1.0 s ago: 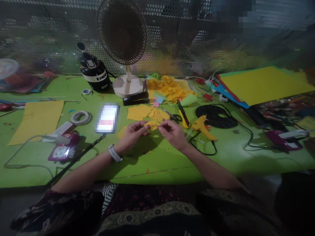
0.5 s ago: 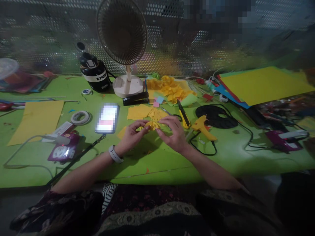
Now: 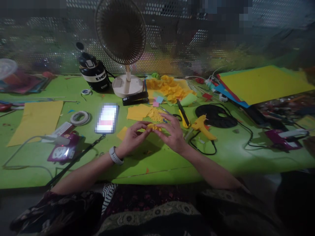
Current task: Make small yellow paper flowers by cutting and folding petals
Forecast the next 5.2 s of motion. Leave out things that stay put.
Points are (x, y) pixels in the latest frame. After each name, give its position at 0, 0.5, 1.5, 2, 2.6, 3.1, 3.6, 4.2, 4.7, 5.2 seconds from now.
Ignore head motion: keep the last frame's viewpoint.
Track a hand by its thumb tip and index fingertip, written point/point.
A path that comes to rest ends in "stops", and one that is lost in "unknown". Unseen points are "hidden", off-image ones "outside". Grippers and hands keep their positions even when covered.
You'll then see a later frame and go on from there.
small yellow paper flower: (153, 127) (152, 128) (153, 119) (152, 121) (149, 125) (149, 125) (149, 125) (147, 127) (149, 127) (166, 104)
left hand: (151, 131)/(151, 132) (152, 131)/(151, 133) (147, 127)/(150, 123) (147, 127)/(150, 125) (147, 127)/(148, 122) (147, 127)/(148, 122) (147, 127)/(148, 123) (146, 129)/(151, 122) (146, 128)/(150, 122) (145, 125)/(144, 114)
right hand: (155, 130)/(155, 126) (157, 129)/(155, 128) (162, 126)/(158, 125) (158, 129)/(155, 122) (156, 132)/(152, 125) (156, 131)/(153, 125) (156, 131)/(152, 125) (154, 134)/(151, 127) (155, 133)/(152, 126) (166, 116)/(166, 103)

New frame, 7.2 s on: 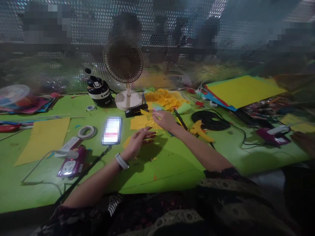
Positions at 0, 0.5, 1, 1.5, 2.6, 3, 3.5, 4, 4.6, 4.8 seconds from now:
yellow paper strip: (147, 114) (153, 130) (153, 135) (152, 136) (153, 137) (153, 136) (153, 138) (157, 136) stops
left hand: (147, 128)/(152, 129) (148, 129)/(152, 129) (156, 138)/(154, 133) (155, 137)/(155, 133) (156, 139)/(155, 131) (156, 138)/(154, 129) (157, 143)/(155, 131) (154, 141)/(152, 130) stops
right hand: (153, 117)/(151, 117) (158, 133)/(158, 135) (159, 135)/(159, 136) (158, 136)/(159, 137) (159, 134)/(164, 139) (158, 136)/(166, 141) (157, 139)/(164, 143) (161, 135)/(166, 139) (159, 142)/(162, 143) (161, 141)/(164, 142)

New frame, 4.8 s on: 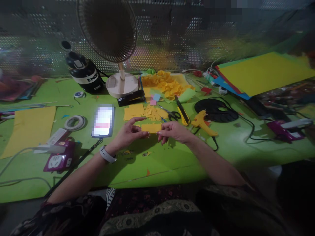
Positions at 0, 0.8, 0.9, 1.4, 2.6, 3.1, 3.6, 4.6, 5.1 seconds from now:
yellow paper strip: (151, 128) (148, 131) (149, 129) (151, 122) (148, 133) (150, 133) (151, 134) stops
left hand: (147, 134)/(145, 120) (147, 137)/(145, 120) (146, 134)/(144, 119) (142, 123)/(143, 124) (148, 133)/(145, 131) (152, 138)/(153, 134) (153, 138)/(154, 137) (152, 137)/(154, 139) (152, 137)/(150, 141)
right hand: (156, 136)/(159, 136) (154, 138)/(157, 139) (155, 135)/(159, 137) (154, 131)/(157, 133) (155, 138)/(149, 139) (153, 134)/(154, 135) (153, 132)/(156, 134) (153, 134)/(155, 135) (156, 126)/(160, 134)

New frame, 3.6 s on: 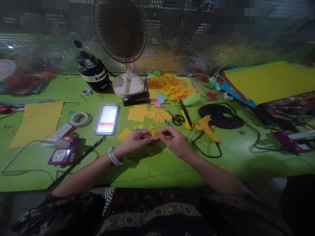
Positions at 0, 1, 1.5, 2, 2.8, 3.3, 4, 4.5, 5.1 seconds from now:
yellow paper strip: (155, 135) (156, 137) (157, 135) (155, 141) (155, 137) (156, 132) (150, 126) (147, 125) (147, 123)
black-handled scissors: (175, 118) (175, 118) (175, 118) (175, 118) (175, 118) (175, 118) (173, 118) (174, 116) (158, 126)
left hand: (156, 140)/(158, 138) (156, 138)/(157, 140) (156, 138)/(154, 142) (159, 146)/(158, 149) (159, 144)/(156, 150) (156, 136)/(153, 140) (150, 128)/(146, 131) (148, 126)/(144, 128) (146, 124)/(143, 124)
right hand: (157, 134)/(160, 135) (157, 135)/(158, 136) (161, 128)/(163, 136) (155, 138)/(162, 145) (157, 136)/(165, 143) (157, 136)/(162, 143) (177, 120)/(179, 120) (177, 123)/(181, 123) (157, 132)/(163, 131)

